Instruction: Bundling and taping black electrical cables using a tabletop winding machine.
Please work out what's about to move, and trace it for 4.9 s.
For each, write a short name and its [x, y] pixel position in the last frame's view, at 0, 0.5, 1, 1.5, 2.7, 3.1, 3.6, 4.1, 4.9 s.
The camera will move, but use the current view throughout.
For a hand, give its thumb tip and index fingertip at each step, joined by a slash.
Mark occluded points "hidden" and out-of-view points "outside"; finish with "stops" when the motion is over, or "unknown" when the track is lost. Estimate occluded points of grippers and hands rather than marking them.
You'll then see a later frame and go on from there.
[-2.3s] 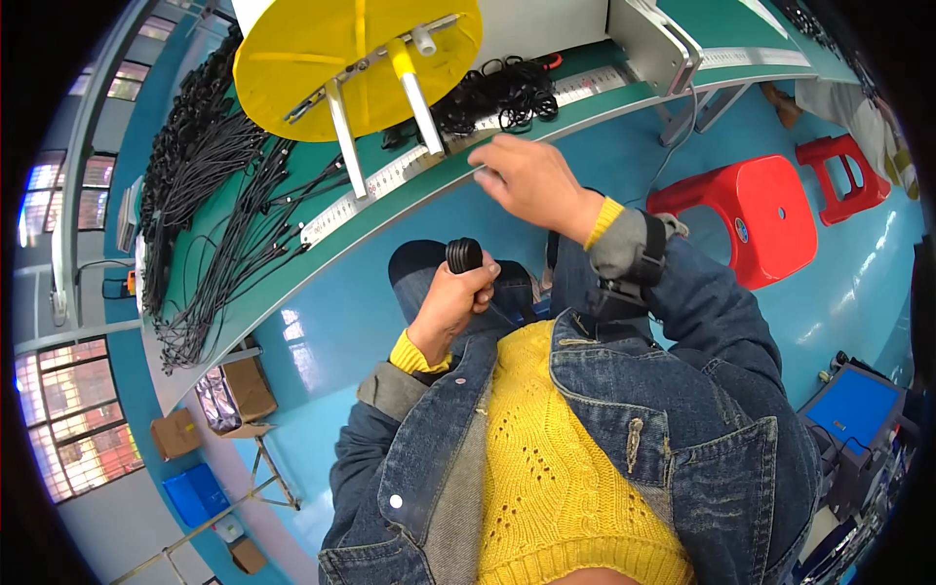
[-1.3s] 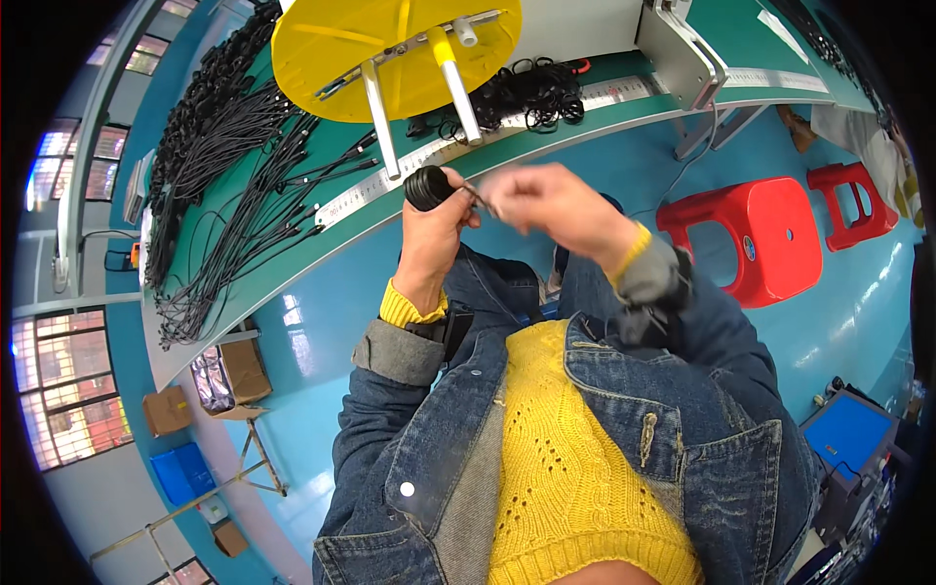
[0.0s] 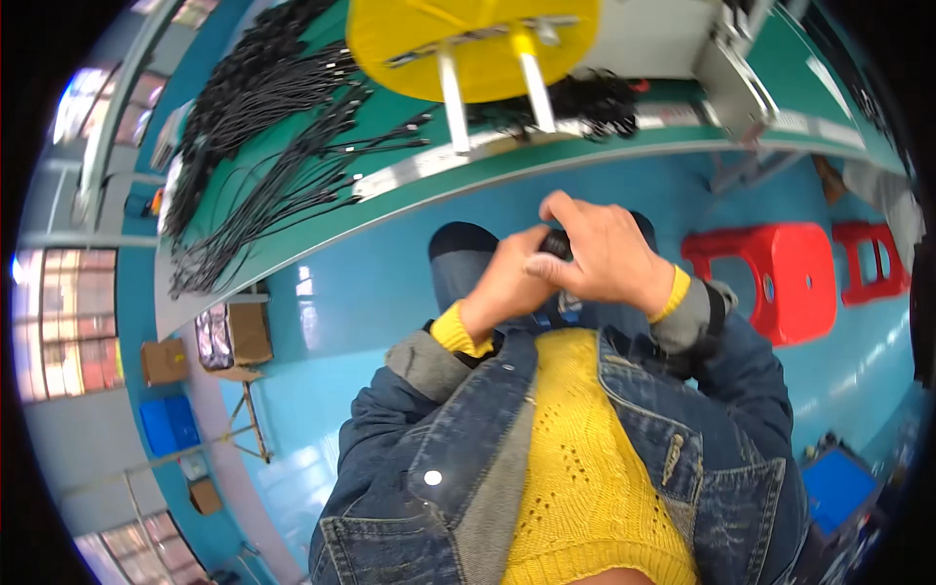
black cable: [556, 244] [517, 279] hidden hidden hidden hidden hidden hidden hidden
black cable: hidden hidden hidden [318, 180] [471, 54] [464, 45] [452, 51] [480, 81] [498, 77]
left hand: [565, 267]/[556, 247] [535, 303]/[528, 304] [375, 146]/[377, 130] [384, 163]/[384, 154] [447, 76]/[448, 70] [438, 65]/[442, 57] [417, 93]/[415, 69] [431, 129]/[421, 96] [475, 106]/[437, 56]
right hand: [536, 253]/[551, 220] [513, 269]/[541, 273] [531, 281]/[551, 283] [547, 285]/[560, 282] [544, 74]/[563, 71] [562, 68]/[578, 66] [599, 184]/[605, 180] [592, 204]/[597, 203] [536, 111]/[571, 54]

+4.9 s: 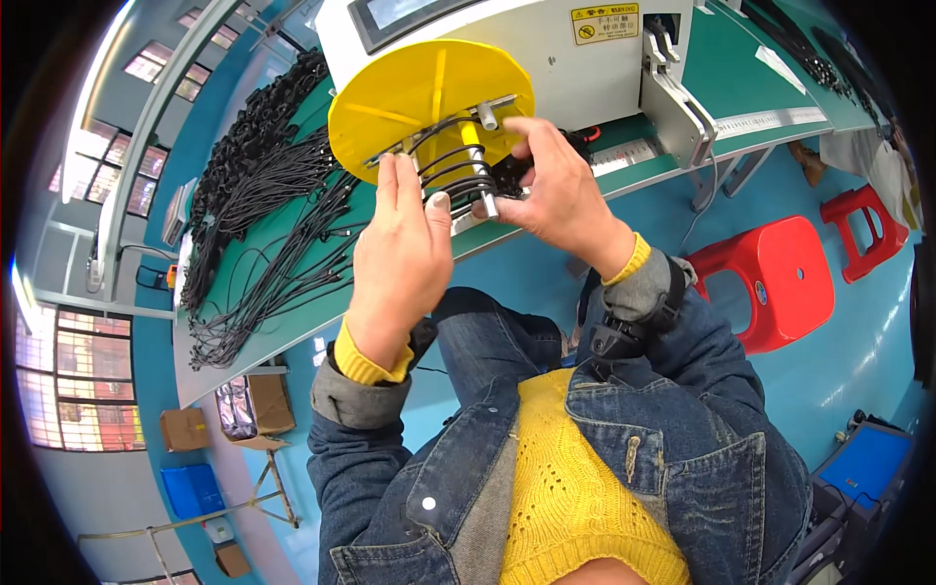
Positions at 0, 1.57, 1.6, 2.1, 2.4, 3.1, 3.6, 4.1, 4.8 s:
black cable: [453, 168] [511, 312] [512, 315] [519, 340] [527, 315] [524, 325] [497, 310] [467, 294] [486, 286]
small black band: hidden hidden hidden hidden hidden hidden hidden [463, 196] [522, 312]
left hand: [437, 199]/[402, 158] [510, 282]/[521, 286] [505, 270]/[528, 284] [547, 309]/[548, 331] [549, 334]/[542, 344] [545, 354]/[537, 358] [523, 320]/[518, 322] [495, 296]/[493, 300] [515, 295]/[516, 298]
right hand: [491, 190]/[511, 134] [522, 289]/[530, 277] [521, 292]/[529, 280] [538, 309]/[546, 294] [522, 321]/[526, 304] [526, 324]/[523, 308] [494, 221]/[492, 211] [470, 201]/[470, 196] [538, 316]/[523, 314]

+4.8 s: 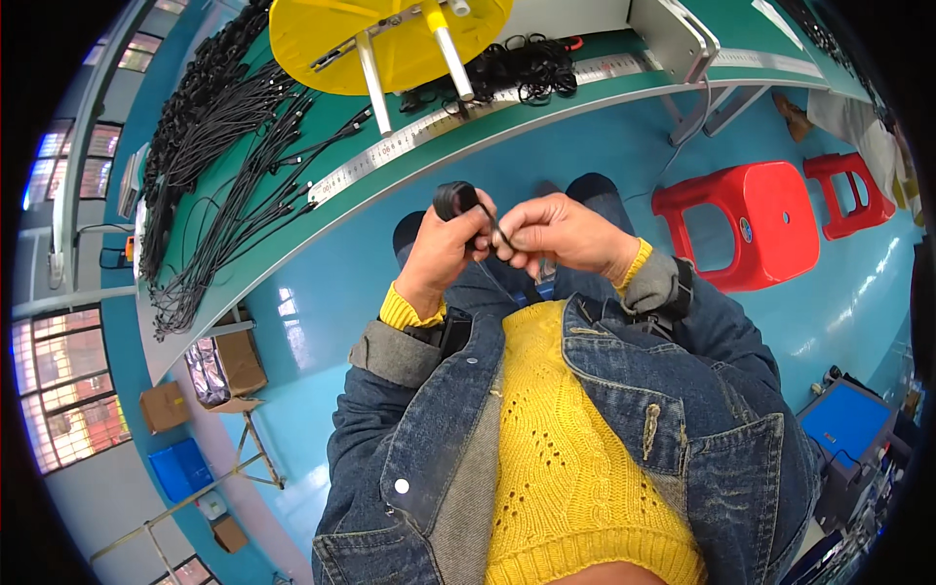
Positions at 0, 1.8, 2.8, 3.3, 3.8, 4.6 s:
black cable: [455, 200] [165, 151] hidden hidden hidden hidden
black cable: hidden hidden [198, 198] [246, 230] [288, 197] [419, 157]
left hand: [489, 210]/[490, 213] [164, 185]/[183, 178] [180, 195]/[189, 194] [241, 194]/[252, 202] [291, 179]/[281, 192] [375, 187]/[385, 168]
right hand: [517, 231]/[499, 229] [508, 269]/[526, 271] [513, 268]/[526, 266] [512, 279]/[525, 274] [524, 271]/[534, 267] [507, 144]/[488, 97]

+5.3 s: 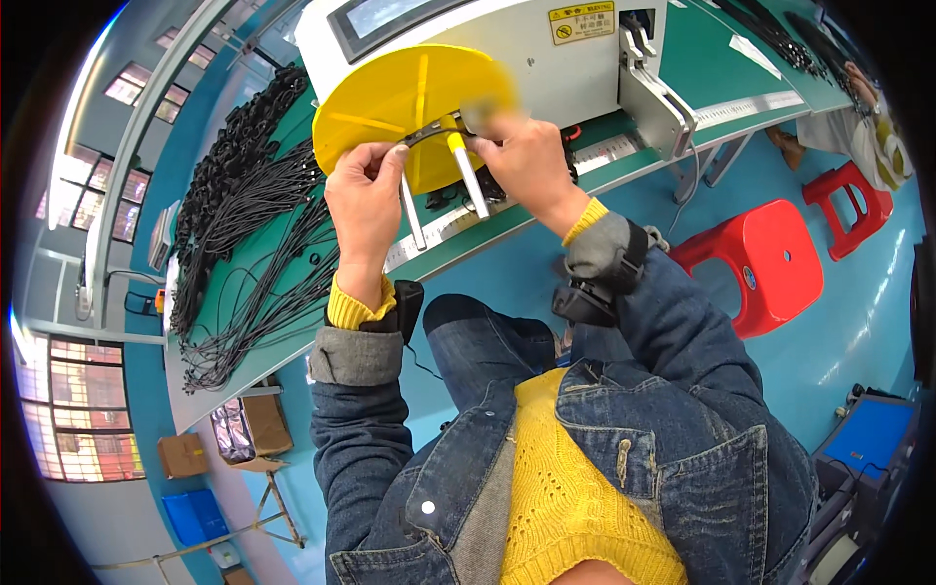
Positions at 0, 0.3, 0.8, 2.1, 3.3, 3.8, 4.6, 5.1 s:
black cable: [420, 135] [422, 134] [394, 167] [444, 173] [475, 228] [507, 311] [515, 349] [518, 331]
left hand: [401, 152]/[396, 152] [400, 151]/[397, 152] [378, 192]/[372, 180] [427, 203]/[394, 163] [463, 244]/[447, 221] [513, 288]/[523, 292] [537, 335]/[537, 354] [542, 351]/[539, 355]
right hand: [472, 146]/[484, 140] [475, 137]/[490, 138] [544, 255]/[547, 256] [478, 216]/[488, 161] [471, 231]/[489, 206] [505, 299]/[509, 282] [529, 317]/[527, 309] [525, 327]/[517, 316]

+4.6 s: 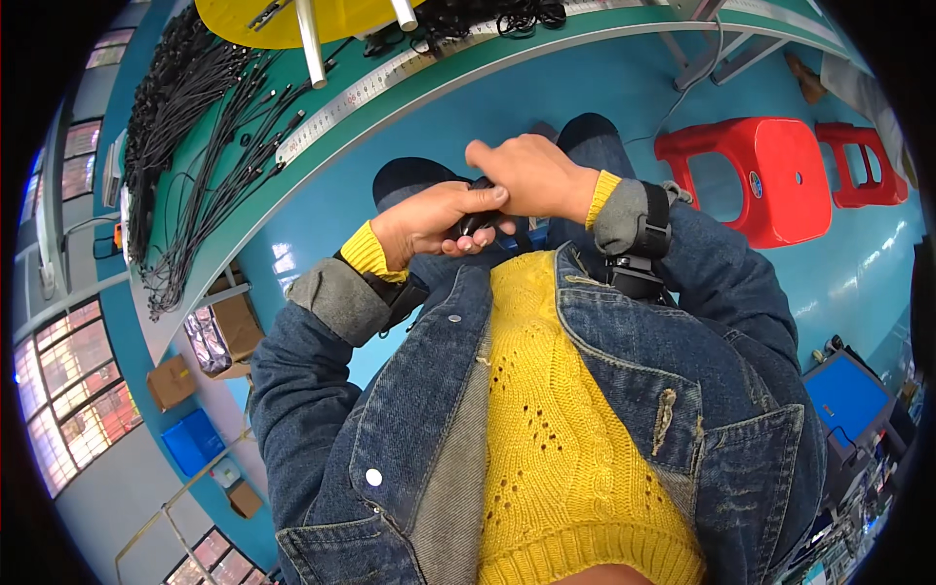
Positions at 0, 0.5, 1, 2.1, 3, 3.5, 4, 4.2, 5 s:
black cable: [477, 219] [481, 197] [448, 176] [447, 135] [479, 168] [485, 176] hidden hidden hidden
left hand: [504, 202]/[504, 226] [511, 223]/[507, 227] [484, 186]/[477, 191] [486, 146]/[485, 140] [516, 196]/[512, 182] [518, 200]/[503, 190] [141, 163]/[146, 148] [249, 144]/[244, 140] [272, 162]/[265, 148]
right hand: [496, 181]/[493, 171] [490, 192]/[481, 179] [435, 53]/[449, 48] [511, 152]/[491, 153] [511, 148]/[512, 150] [449, 189]/[482, 164] [496, 218]/[515, 218] [490, 211]/[506, 213] [478, 128]/[470, 72]

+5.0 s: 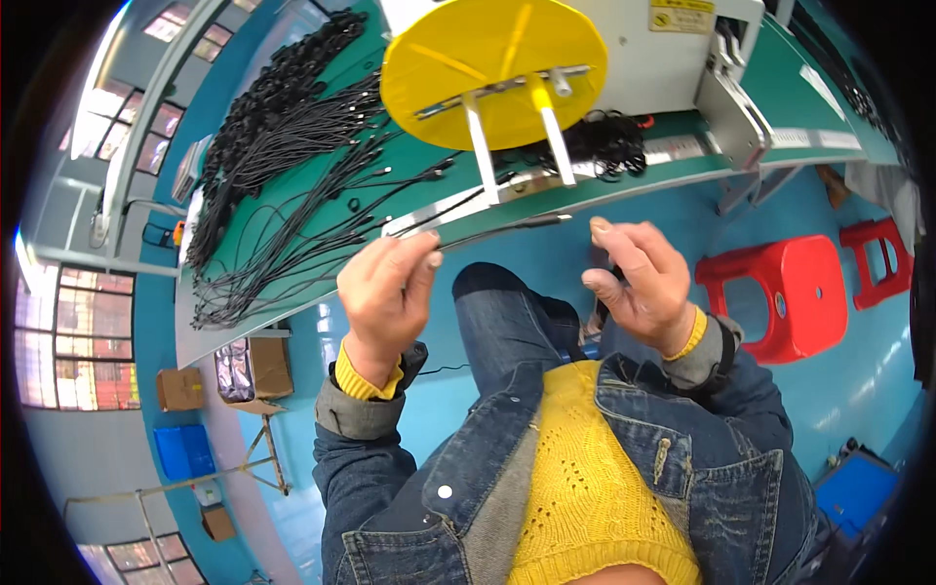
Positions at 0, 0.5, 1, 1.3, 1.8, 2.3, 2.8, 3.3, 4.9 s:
black cable: [468, 238] [515, 121] [491, 94] [475, 113] [513, 136] [525, 144] [524, 140] [531, 148] [567, 326]
left hand: [425, 248]/[424, 235] [479, 128]/[474, 127] [472, 108]/[470, 107] [444, 137]/[440, 128] [460, 185]/[456, 159] [502, 181]/[489, 137] [502, 165]/[465, 103] [513, 169]/[495, 125] [591, 324]/[578, 341]
right hand: [586, 265]/[590, 223] [583, 153]/[585, 135] [569, 146]/[592, 164] [608, 238]/[625, 248] [609, 267]/[620, 273] [596, 231]/[608, 232] [537, 190]/[571, 83] [522, 191]/[546, 105] [574, 312]/[577, 292]

